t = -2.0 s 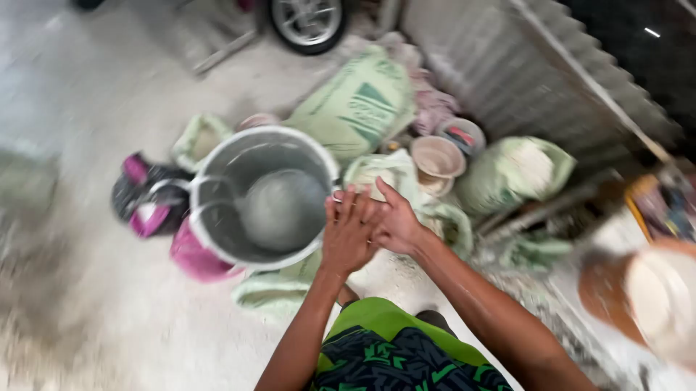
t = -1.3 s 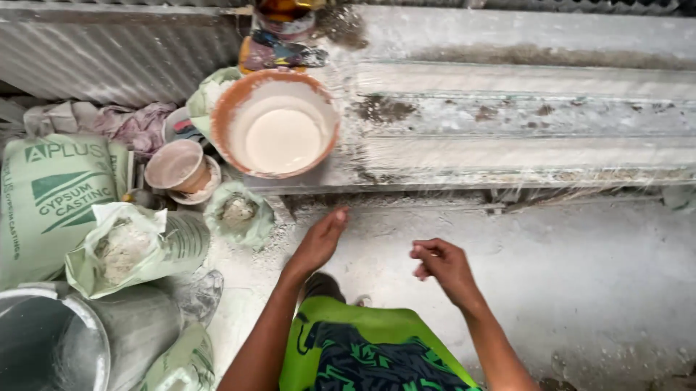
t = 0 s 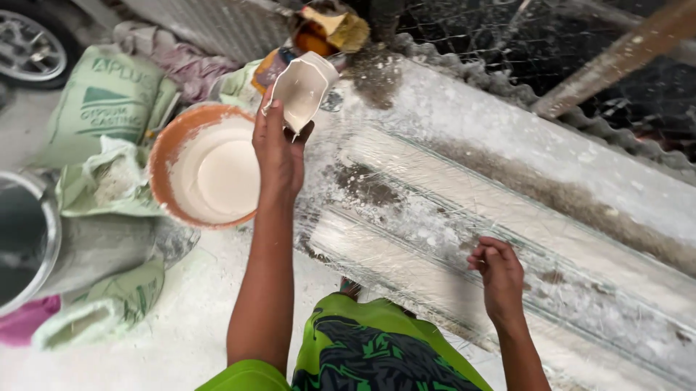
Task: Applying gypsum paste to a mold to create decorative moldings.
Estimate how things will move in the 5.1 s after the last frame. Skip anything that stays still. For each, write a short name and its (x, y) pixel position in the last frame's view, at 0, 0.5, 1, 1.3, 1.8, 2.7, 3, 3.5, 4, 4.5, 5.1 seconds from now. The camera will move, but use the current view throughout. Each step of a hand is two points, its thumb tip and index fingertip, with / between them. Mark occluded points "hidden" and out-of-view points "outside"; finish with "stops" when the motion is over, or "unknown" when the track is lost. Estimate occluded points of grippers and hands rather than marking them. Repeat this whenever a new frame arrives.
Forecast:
white plaster-coated plastic scoop: (301, 92) (221, 168) (257, 175) (274, 131) (401, 126) (402, 144) (430, 160) (555, 235) (686, 288) outside outside
left hand: (271, 104)/(265, 82) (230, 173)/(218, 147) (241, 172)/(247, 173) (250, 147)/(254, 127) (377, 116)/(377, 117) (396, 142)/(392, 124) (424, 159)/(424, 139) (548, 235)/(555, 217) (674, 293)/(682, 272) outside outside
right hand: (492, 249)/(482, 241) (435, 245)/(425, 240) (474, 259)/(465, 251) (516, 283)/(505, 272) (535, 333)/(529, 320) (520, 387)/(518, 375) outside/(521, 384) outside outside outside outside

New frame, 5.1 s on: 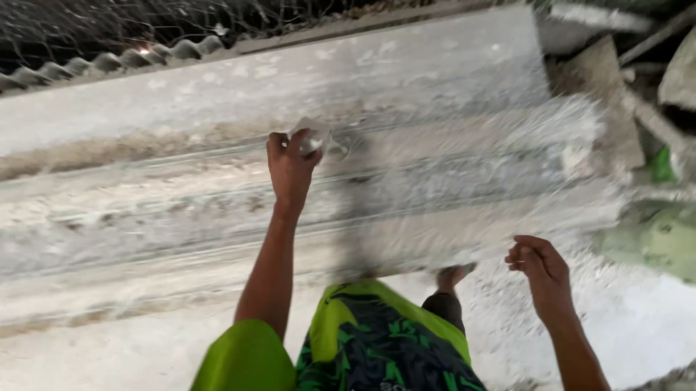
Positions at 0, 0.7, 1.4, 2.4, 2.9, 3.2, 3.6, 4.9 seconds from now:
white plaster-coated plastic scoop: (310, 138) (471, 97) (573, 95) (288, 318) outside outside outside outside
left hand: (316, 154)/(305, 133) (478, 122)/(483, 94) (587, 111)/(580, 86) (282, 343)/(277, 328) outside outside outside outside
right hand: (527, 251)/(518, 240) (630, 214)/(615, 209) (638, 215)/(622, 209) (400, 229)/(392, 228) (265, 331)/(260, 331) (172, 314)/(171, 316) (51, 326)/(53, 327) (38, 314)/(38, 306)

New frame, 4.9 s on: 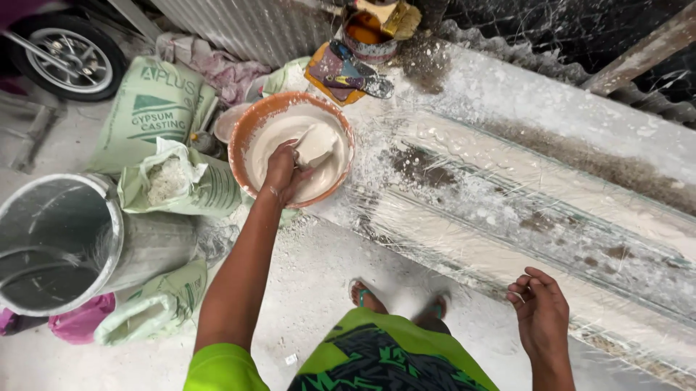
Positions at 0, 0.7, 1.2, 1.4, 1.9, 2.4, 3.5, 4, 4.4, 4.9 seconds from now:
white plaster-coated plastic scoop: (313, 146) (407, 242) (387, 253) (399, 257) (474, 309) (550, 330) outside outside outside outside
left hand: (296, 155)/(300, 143) (383, 238)/(382, 231) (378, 250)/(370, 234) (392, 253)/(383, 236) (467, 306)/(467, 286) (540, 319)/(540, 300) outside outside outside outside
right hand: (536, 281)/(529, 271) outside outside outside outside outside outside outside outside outside

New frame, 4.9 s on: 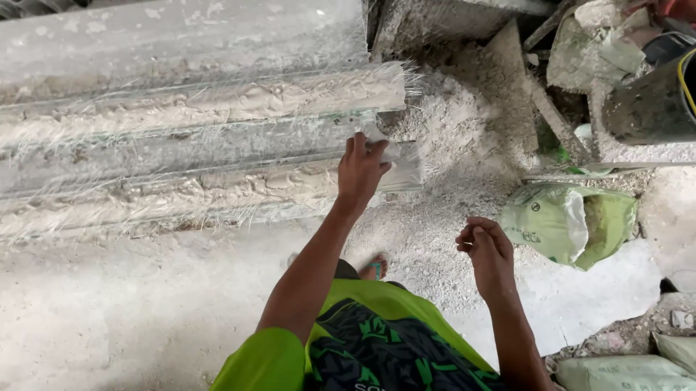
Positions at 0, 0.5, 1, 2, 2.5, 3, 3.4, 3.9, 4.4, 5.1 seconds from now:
white plaster-coated plastic scoop: (376, 143) (396, 155) (206, 200) outside outside outside outside outside outside hidden
left hand: (392, 170)/(387, 146) (401, 153)/(387, 134) (232, 198)/(209, 180) outside outside outside outside outside outside outside
right hand: (479, 230)/(471, 222) (486, 220)/(475, 211) (393, 197)/(385, 193) (116, 221)/(115, 220) outside outside outside outside outside outside

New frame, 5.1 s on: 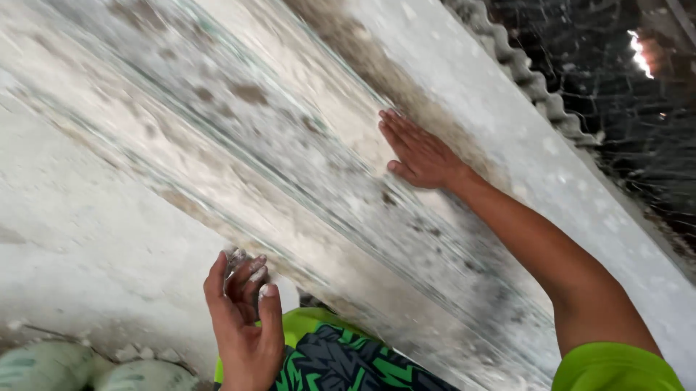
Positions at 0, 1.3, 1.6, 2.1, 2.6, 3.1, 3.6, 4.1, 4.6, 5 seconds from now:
left hand: (270, 290)/(224, 256) outside outside outside outside outside (298, 352)/(256, 327) (150, 213)/(124, 189) (6, 132)/outside outside
right hand: (388, 165)/(382, 124) outside/(687, 343) outside outside (617, 323)/(637, 296) (487, 227)/(498, 191) (349, 149)/(352, 103) (217, 30)/outside outside outside

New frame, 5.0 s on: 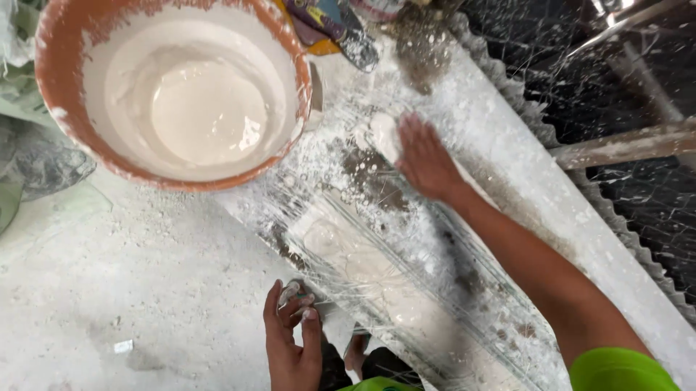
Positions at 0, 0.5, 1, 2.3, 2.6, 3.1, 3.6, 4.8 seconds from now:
left hand: (310, 312)/(277, 286) (326, 313)/(294, 280) (330, 307)/(300, 272) (347, 356)/(311, 322) (356, 357)/(319, 327) outside outside outside
right hand: (397, 152)/(406, 116) (389, 138)/(396, 105) (409, 267)/(408, 223) (329, 237)/(335, 195) (330, 233)/(332, 191) (445, 340)/(443, 301) outside/(538, 390) outside

